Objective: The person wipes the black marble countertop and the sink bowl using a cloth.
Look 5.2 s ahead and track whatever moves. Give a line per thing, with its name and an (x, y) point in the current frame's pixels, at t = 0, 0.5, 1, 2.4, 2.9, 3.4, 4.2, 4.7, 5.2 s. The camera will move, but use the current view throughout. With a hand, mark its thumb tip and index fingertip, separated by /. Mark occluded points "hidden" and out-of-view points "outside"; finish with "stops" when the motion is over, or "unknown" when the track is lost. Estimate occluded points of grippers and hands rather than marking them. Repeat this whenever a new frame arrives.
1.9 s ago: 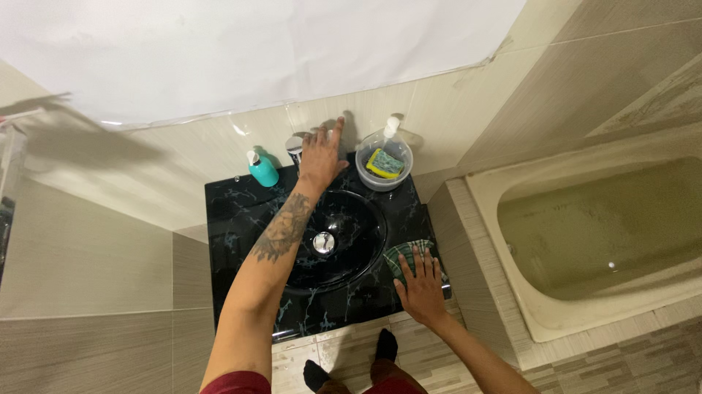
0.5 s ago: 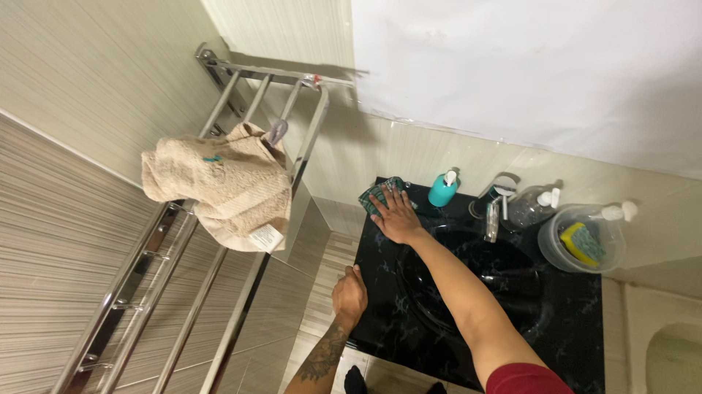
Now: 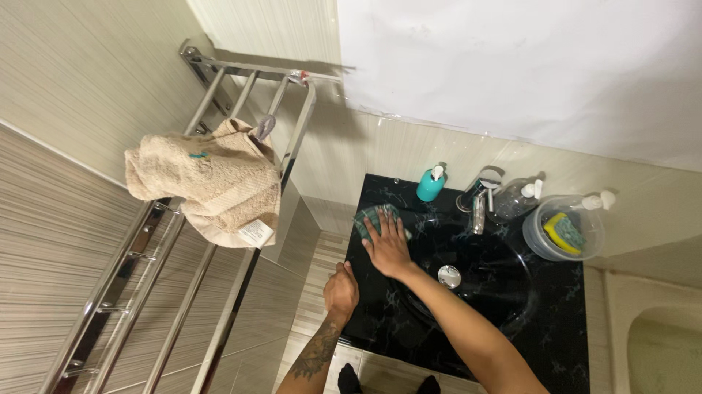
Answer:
green plaid cloth: (381, 224) (395, 192) (381, 235) (375, 191) (365, 292) (372, 224) (367, 323) (555, 358) (467, 355)
left hand: (347, 263)/(346, 273) (349, 264)/(348, 276) (346, 263)/(345, 273) (350, 265)/(350, 276) (313, 285)/(326, 289) (332, 309)/(339, 321) (317, 303)/(325, 301) (334, 324)/(326, 310) (329, 303)/(326, 312)
right hand: (364, 241)/(367, 218) (375, 203)/(384, 182) (364, 250)/(370, 226) (358, 207)/(362, 187) (353, 318)/(349, 291) (356, 243)/(357, 219) (348, 351)/(348, 318) (532, 370)/(543, 339) (445, 377)/(452, 341)

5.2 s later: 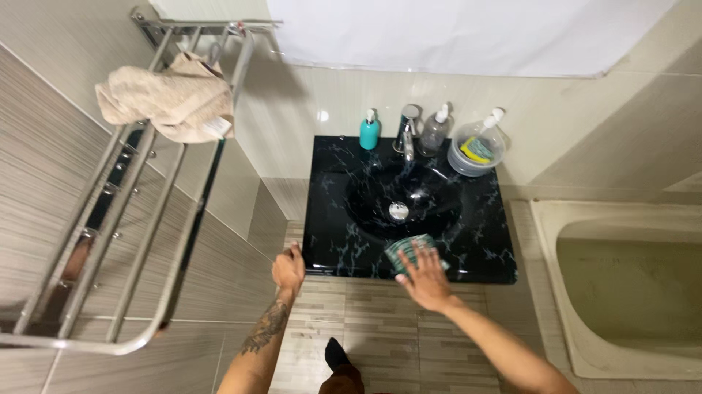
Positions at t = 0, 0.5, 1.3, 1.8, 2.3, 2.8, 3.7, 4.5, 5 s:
green plaid cloth: (414, 255) (335, 215) (336, 147) (325, 173) (318, 149) (328, 174) (329, 174) (336, 145) (322, 181)
left hand: (295, 241)/(296, 254) (303, 227)/(305, 236) (304, 217)/(307, 228) stops
right hand: (399, 275)/(401, 249) (325, 232)/(323, 212) (321, 158)/(328, 141) (313, 189)/(313, 172) (307, 161)/(307, 147) (314, 188)/(320, 169) (315, 190)/(319, 171) (319, 155)/(327, 139) (309, 194)/(311, 178)

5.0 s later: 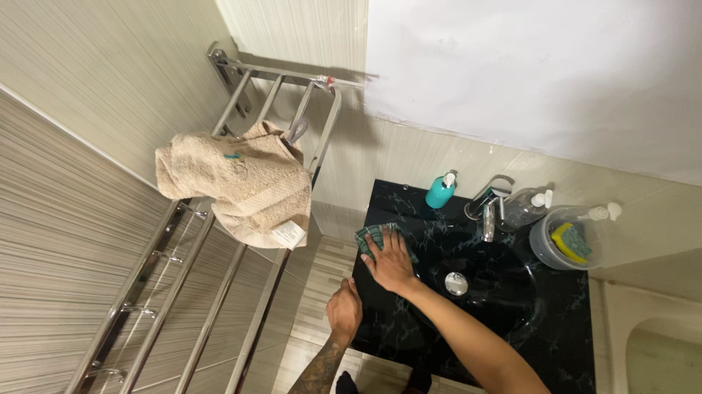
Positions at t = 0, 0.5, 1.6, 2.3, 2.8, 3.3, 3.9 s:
green plaid cloth: (382, 242) (387, 198) (383, 197) (368, 264) (376, 342) (525, 379) (526, 385)
left hand: (352, 280)/(351, 289) (355, 281)/(355, 291) (345, 299)/(348, 309) (313, 288)/(331, 293) (326, 298)/(327, 293) (362, 327)/(341, 308) (355, 313)/(338, 300)
right hand: (363, 256)/(369, 234) (366, 210)/(370, 192) (362, 208)/(365, 188) (345, 283)/(348, 261) (357, 369)/(351, 337) (501, 392)/(502, 357) (496, 393)/(503, 360)

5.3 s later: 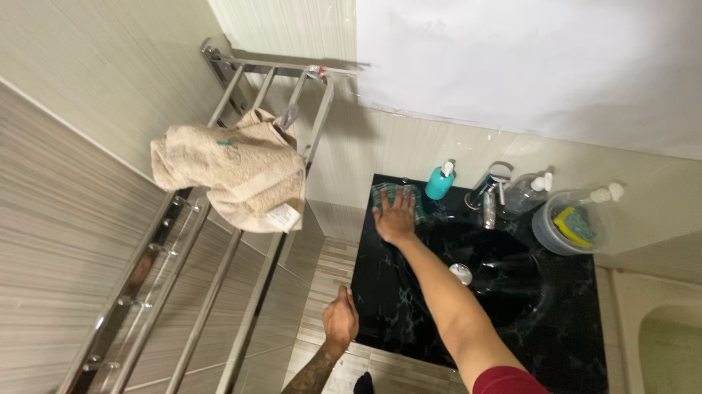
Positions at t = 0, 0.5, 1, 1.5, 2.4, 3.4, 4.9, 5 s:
green plaid cloth: (396, 201) (400, 293) (530, 363) (537, 376) (362, 332) (389, 195) (401, 195) (396, 208)
left hand: (349, 290)/(348, 298) (349, 294)/(346, 293) (337, 330)/(334, 312) (332, 331)/(339, 322) (319, 291)/(330, 286) (358, 283)/(355, 294) (358, 280)/(352, 288) (358, 279)/(353, 288)
right hand: (374, 208)/(385, 188) (380, 313)/(382, 284) (506, 384)/(505, 348) (506, 391)/(505, 361) (363, 362)/(338, 343) (372, 208)/(373, 188) (378, 203)/(392, 184) (373, 215)/(386, 195)

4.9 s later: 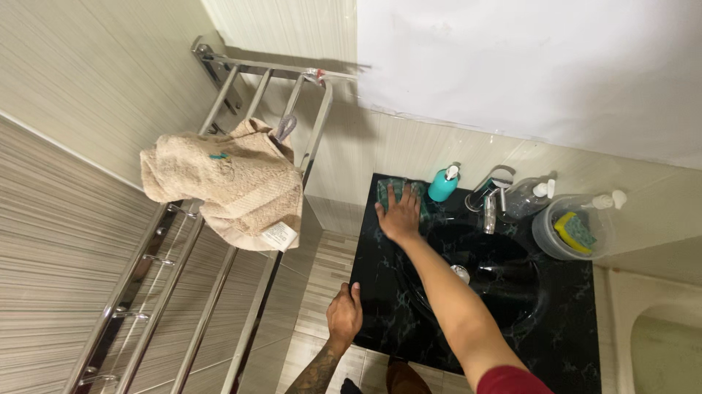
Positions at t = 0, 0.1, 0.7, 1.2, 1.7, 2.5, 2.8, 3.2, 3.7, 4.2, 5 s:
green plaid cloth: (400, 196) (395, 209) (383, 208) (384, 189) (376, 256) (380, 190) (372, 213) (363, 289) (398, 343) (548, 362) (466, 345)
left hand: (356, 284)/(350, 291) (356, 283)/(351, 291) (356, 283)/(352, 294) (355, 282)/(353, 293) (342, 297)/(347, 296) (339, 306)/(348, 305) (331, 302)/(340, 300) (303, 301)/(310, 300) (338, 308)/(330, 299) (351, 326)/(331, 309) (347, 315)/(340, 314)
right hand: (377, 204)/(391, 185) (371, 217)/(385, 196) (361, 216)/(372, 195) (361, 194)/(374, 174) (353, 271)/(360, 245) (359, 201)/(364, 180) (350, 227)/(355, 204) (339, 312)/(342, 282) (379, 373)/(371, 339) (523, 373)/(527, 342) (441, 363)/(445, 330)

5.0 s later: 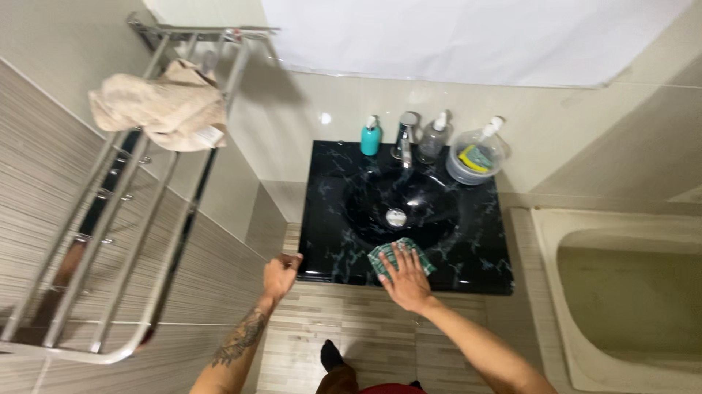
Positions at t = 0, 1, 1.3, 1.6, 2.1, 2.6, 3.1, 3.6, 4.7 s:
green plaid cloth: (399, 259) (328, 218) (326, 190) (328, 179) (373, 159) (351, 161) (333, 172) (335, 177) (328, 185)
teal soap pump bottle: (371, 138) (371, 138) (371, 138) (362, 142) (385, 165) (375, 170) (348, 155) (351, 164) (372, 146)
left hand: (299, 255)/(296, 259) (345, 232)/(332, 210) (340, 201)/(331, 181) (339, 190)/(332, 172) (381, 177)/(382, 157) (357, 174)/(359, 159) (323, 168)/(334, 170) (327, 173)/(339, 175) (332, 194)/(334, 179)
right hand: (381, 278)/(382, 252) (359, 192)/(366, 173) (352, 158)/(373, 139) (352, 147)/(369, 135) (375, 180)/(389, 161) (367, 181)/(380, 161) (345, 164)/(353, 146) (346, 168)/(360, 157) (361, 160)/(388, 139)

